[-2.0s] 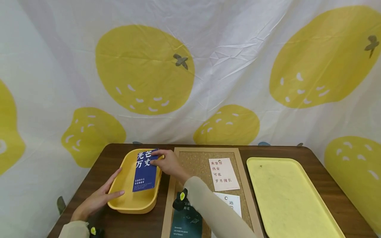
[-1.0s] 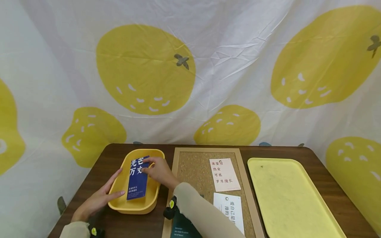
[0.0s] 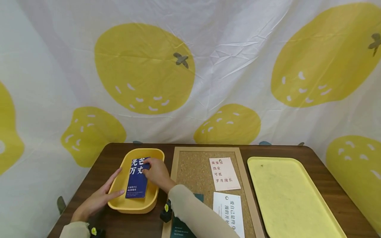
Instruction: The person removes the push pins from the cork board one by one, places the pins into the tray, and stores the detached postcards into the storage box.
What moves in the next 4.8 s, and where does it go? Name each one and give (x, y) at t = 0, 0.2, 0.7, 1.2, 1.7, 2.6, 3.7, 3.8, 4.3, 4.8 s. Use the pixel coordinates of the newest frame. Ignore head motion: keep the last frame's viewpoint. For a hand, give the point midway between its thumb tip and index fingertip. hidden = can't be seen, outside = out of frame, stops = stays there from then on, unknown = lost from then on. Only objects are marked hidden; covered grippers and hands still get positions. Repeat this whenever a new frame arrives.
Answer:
right hand: (148, 164) (148, 164) (148, 164) (147, 164) (148, 165) (149, 165) (149, 162) (147, 162) (147, 160) (154, 156)

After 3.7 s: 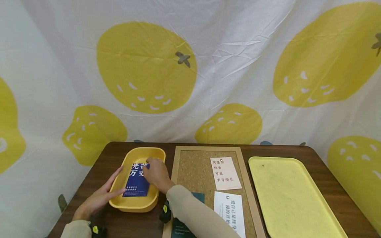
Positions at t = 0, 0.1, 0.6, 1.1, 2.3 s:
right hand: (150, 161) (148, 161) (149, 159) (155, 155) (180, 153)

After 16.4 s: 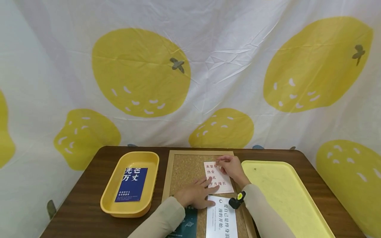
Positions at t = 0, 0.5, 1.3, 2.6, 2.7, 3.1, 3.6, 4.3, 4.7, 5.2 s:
small metal push pin: (217, 163) (222, 163) (235, 164) (261, 172) (262, 173) hidden hidden hidden hidden hidden
right hand: (218, 158) (223, 158) (234, 160) (260, 166) (260, 167) (261, 172) (262, 174) stops

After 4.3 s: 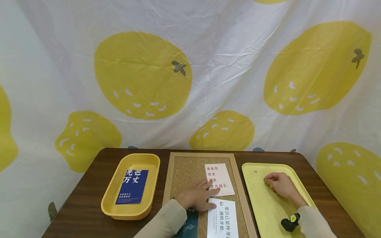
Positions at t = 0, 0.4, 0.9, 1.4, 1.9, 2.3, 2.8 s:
right hand: (262, 177) (263, 177) (262, 177) (262, 177) (262, 176) (259, 171) (246, 168)

